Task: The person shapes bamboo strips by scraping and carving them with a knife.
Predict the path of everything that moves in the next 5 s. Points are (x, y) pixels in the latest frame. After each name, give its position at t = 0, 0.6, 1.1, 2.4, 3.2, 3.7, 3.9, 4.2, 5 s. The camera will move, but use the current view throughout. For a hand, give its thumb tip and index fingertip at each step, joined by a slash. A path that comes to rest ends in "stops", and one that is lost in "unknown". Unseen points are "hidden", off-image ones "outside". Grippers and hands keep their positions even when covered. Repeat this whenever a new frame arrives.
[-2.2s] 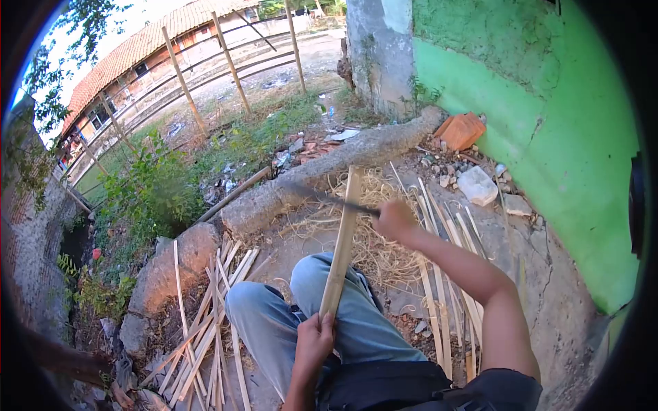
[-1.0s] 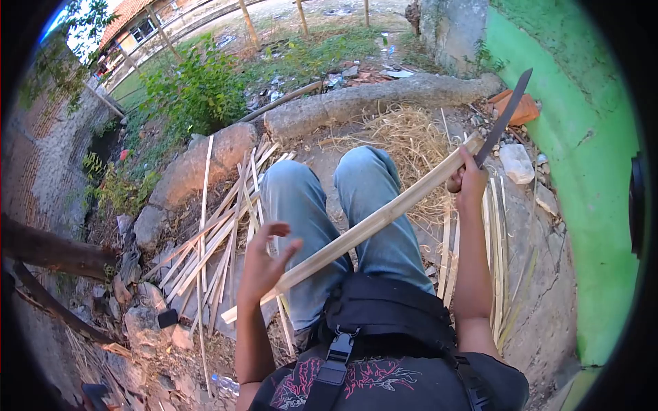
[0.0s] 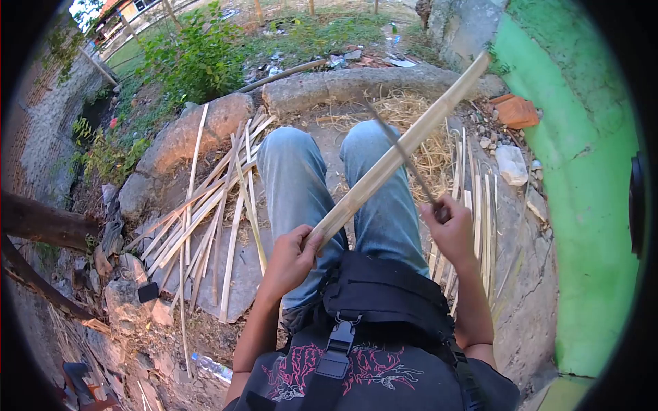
long bamboo strip: (389, 164) (375, 168) (375, 171) (379, 181) (383, 178) (383, 177) (383, 181) stops
long dark-bladed knife: (407, 161) (375, 184) (364, 179) (348, 202) (345, 222) (366, 191) (339, 234) (337, 233) (359, 199)
left hand: (320, 235)/(319, 243) (336, 232)/(343, 241) (344, 241)/(353, 252) (349, 250)/(356, 260) (351, 256)/(358, 266) (352, 256)/(358, 266) (352, 259)/(359, 269) (351, 261)/(358, 269) (355, 254)/(363, 260)
right hand: (424, 207)/(432, 213) (398, 216)/(421, 225) (392, 210)/(414, 222) (383, 232)/(413, 238) (381, 252)/(416, 246) (408, 225)/(417, 226) (404, 238)/(411, 237) (401, 240)/(406, 240) (406, 231)/(414, 229)

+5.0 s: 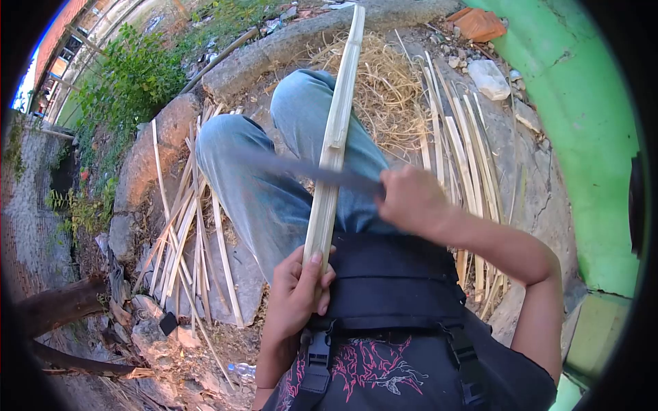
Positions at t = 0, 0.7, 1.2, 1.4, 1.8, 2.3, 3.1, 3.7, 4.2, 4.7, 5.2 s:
long bamboo strip: (333, 147) (335, 150) (338, 151) (339, 152) (343, 159) (347, 149) (370, 138) (333, 152) (323, 112) (315, 113) (316, 112)
long dark-bladed knife: (314, 173) (290, 223) (332, 131) (303, 144) (323, 110) (339, 76) (441, 68) (515, 83) (397, 98) (343, 144) (348, 135)
left hand: (319, 251)/(334, 250) (315, 263)/(330, 258) (313, 262)/(329, 253) (308, 268)/(322, 259) (313, 281)/(321, 269) (317, 287)/(324, 270) (328, 286)/(339, 271) (317, 276)/(327, 265) (313, 234)/(323, 231) (307, 226)/(327, 228) (314, 229)/(327, 232)
right hand: (382, 194)/(391, 189) (372, 221)/(383, 213) (388, 165)/(399, 163) (367, 185)/(380, 184) (349, 173)/(353, 155) (345, 164)/(346, 158) (371, 148)/(369, 153) (455, 106)/(446, 107) (413, 164)/(431, 178) (408, 157)/(419, 156) (410, 159)/(419, 154)

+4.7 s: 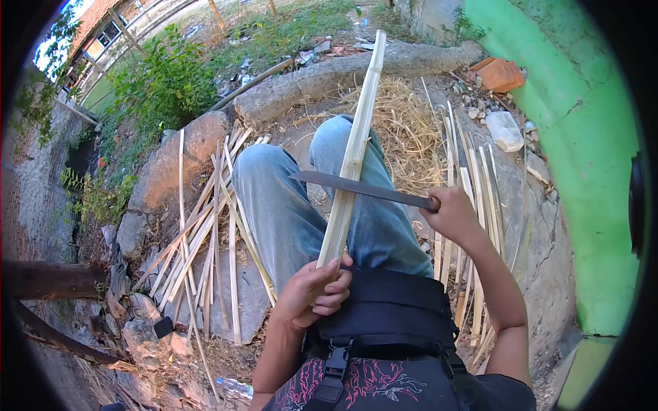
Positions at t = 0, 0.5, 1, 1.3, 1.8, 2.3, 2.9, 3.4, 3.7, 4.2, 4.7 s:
long bamboo strip: (353, 162) (353, 162) (352, 162) (352, 165) (349, 169) (355, 172) (294, 168) (300, 199) (292, 190) (303, 156) (306, 159)
long dark-bladed knife: (368, 190) (373, 182) (357, 211) (367, 171) (320, 231) (321, 239) (412, 135) (336, 164) (309, 174) (273, 168) (261, 173)
left hand: (333, 259)/(349, 262) (338, 263)/(349, 266) (338, 265)/(347, 271) (338, 271)/(348, 275) (329, 271)/(342, 273) (338, 277)/(352, 279) (289, 280)/(299, 249) (254, 257)/(267, 227) (214, 215)/(234, 217) (213, 166)/(234, 189) (211, 171)/(230, 196)
right hand: (424, 208)/(434, 207) (425, 209)/(433, 205) (418, 215)/(424, 212) (419, 200)/(427, 201) (388, 248)/(399, 243) (393, 252)/(400, 246) (420, 178)/(435, 181) (368, 209)/(378, 209) (332, 212)/(350, 214) (312, 211)/(328, 216) (315, 217)/(322, 221)

